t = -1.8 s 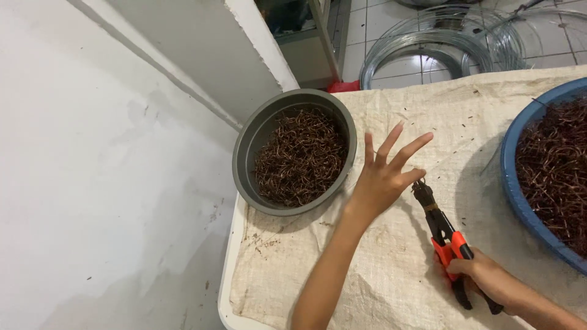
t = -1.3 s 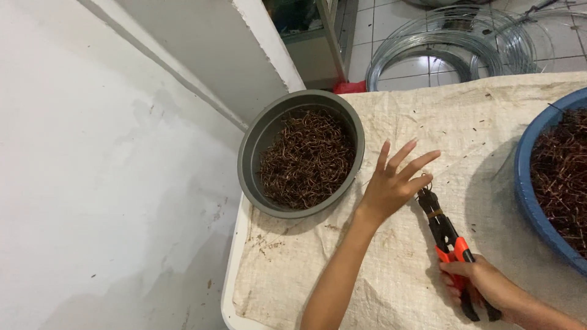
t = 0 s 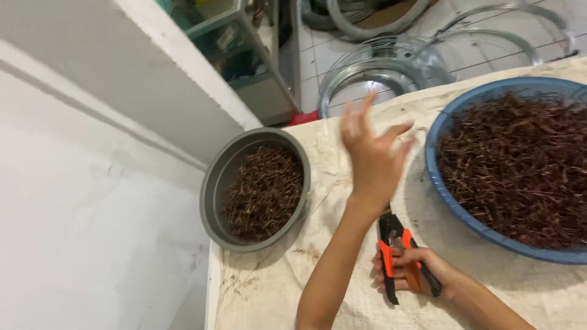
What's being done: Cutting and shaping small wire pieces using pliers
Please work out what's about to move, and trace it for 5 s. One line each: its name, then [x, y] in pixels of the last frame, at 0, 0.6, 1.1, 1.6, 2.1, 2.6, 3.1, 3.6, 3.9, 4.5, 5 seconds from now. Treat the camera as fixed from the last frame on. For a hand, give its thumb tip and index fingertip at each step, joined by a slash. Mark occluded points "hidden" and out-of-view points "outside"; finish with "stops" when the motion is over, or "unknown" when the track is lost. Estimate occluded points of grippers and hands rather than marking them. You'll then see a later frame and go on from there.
black and orange cutting pliers: [395, 238] [378, 227] [361, 230] [370, 228] [379, 224] [372, 225] [359, 234] [376, 242] [379, 245] [382, 230] [388, 237]
left hand: [414, 139]/[409, 123] [343, 198]/[337, 179] [249, 209]/[257, 185] [257, 190]/[252, 186] [233, 181]/[229, 179] [239, 180]/[232, 183] [259, 185]/[263, 184] [258, 191]/[264, 191] [251, 196]/[258, 195] [270, 187]/[278, 188] [272, 188]/[279, 189]
right hand: [395, 262]/[376, 257] [382, 257]/[363, 246] [370, 258]/[352, 246] [419, 234]/[396, 228] [460, 222]/[437, 217] [411, 236]/[392, 231] [360, 263]/[348, 254] [375, 242]/[365, 256] [373, 255]/[369, 258] [390, 257]/[406, 254] [400, 261]/[391, 262]

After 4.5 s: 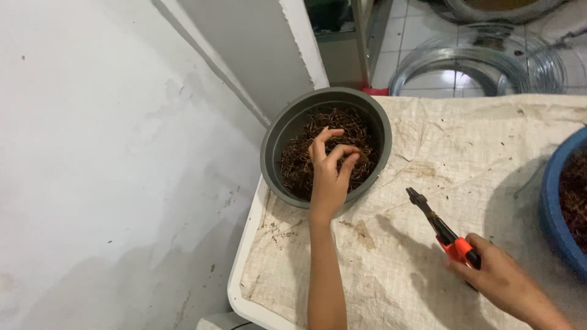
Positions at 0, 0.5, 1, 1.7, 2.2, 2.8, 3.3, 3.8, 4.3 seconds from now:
black and orange cutting pliers: [445, 235] [453, 243] [481, 237] [484, 231] [483, 235] [473, 234] [465, 241] stops
small bent brown wire piece: hidden hidden [417, 165] [442, 191] [455, 198] [441, 182] stops
left hand: [355, 152]/[360, 155] [361, 152]/[364, 156] [407, 159]/[411, 159] [435, 184]/[440, 186] [445, 190]/[450, 193] [431, 175]/[436, 177] [430, 173]/[432, 176] [429, 175]/[433, 175] [432, 181]/[438, 179]
right hand: [445, 264]/[465, 266] [461, 272]/[447, 269] [477, 268]/[459, 245] [468, 252]/[459, 244] [464, 250]/[456, 253] [461, 249]/[444, 247] [458, 261]/[447, 254] [456, 266]/[443, 255] [456, 265]/[450, 262]

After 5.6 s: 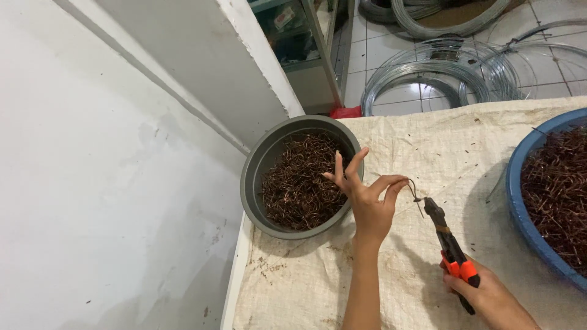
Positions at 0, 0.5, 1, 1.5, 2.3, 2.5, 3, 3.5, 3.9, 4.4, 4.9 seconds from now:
black and orange cutting pliers: [451, 249] [452, 250] [458, 243] [454, 242] [447, 243] [448, 242] stops
left hand: [404, 179]/[404, 179] [408, 178]/[410, 182] [410, 178]/[407, 182] [412, 184]/[407, 191] [409, 186]/[406, 195] [402, 183]/[401, 192] [407, 185]/[406, 194] stops
right hand: [444, 277]/[439, 271] [443, 276]/[440, 274] [450, 270]/[454, 274] [447, 270]/[440, 259] [443, 271]/[436, 262] [443, 271]/[440, 267] [440, 268]/[436, 260] stops

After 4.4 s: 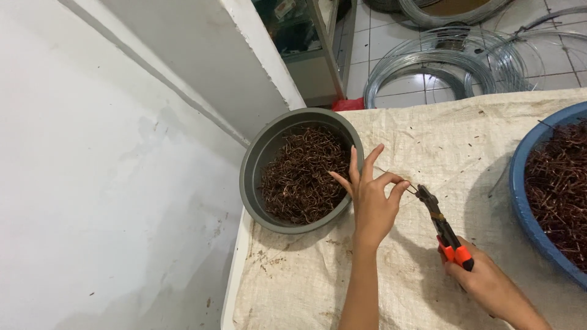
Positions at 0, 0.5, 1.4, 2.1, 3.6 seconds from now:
black and orange cutting pliers: [447, 234] [447, 233] [444, 241] [448, 240] [447, 246]
left hand: [410, 182]/[407, 189] [410, 181]/[407, 187] [410, 187]/[406, 185] [415, 187]/[410, 187] outside
right hand: [445, 264]/[436, 254] [444, 261]/[439, 256] [430, 263]/[434, 266] [435, 257]/[447, 267] [448, 272]/[417, 255]

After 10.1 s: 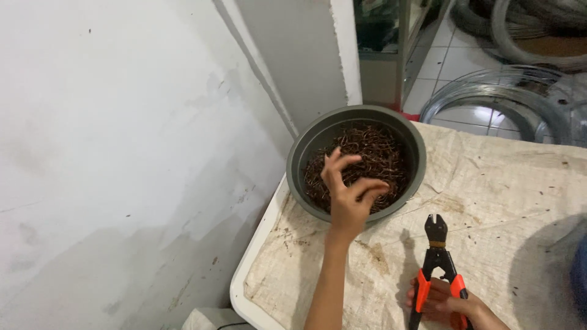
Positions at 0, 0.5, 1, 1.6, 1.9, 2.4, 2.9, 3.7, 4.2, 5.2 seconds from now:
black and orange cutting pliers: [438, 266] [503, 278] [498, 274] [500, 287] [511, 289] [504, 288] [509, 292] [496, 288] [493, 287] [496, 279]
small bent brown wire piece: hidden [458, 209] [464, 232] [471, 246] [481, 260] [481, 260] [475, 245] [490, 236] [509, 240] hidden
left hand: [386, 187]/[382, 185] [456, 218]/[451, 218] [466, 237]/[458, 234] [500, 248]/[491, 241] [490, 238]/[485, 229] [445, 244]/[453, 249] [464, 234]/[467, 236] [480, 222]/[481, 230] [499, 228]/[503, 236] [407, 250]/[415, 234]
right hand: [436, 303]/[415, 278] [487, 308]/[477, 288] [506, 307]/[522, 279] [508, 319]/[509, 304] [501, 317]/[495, 309] [491, 315]/[487, 304] [496, 320]/[498, 319] [492, 313]/[493, 312] [482, 311]/[486, 314] [485, 304]/[483, 304]

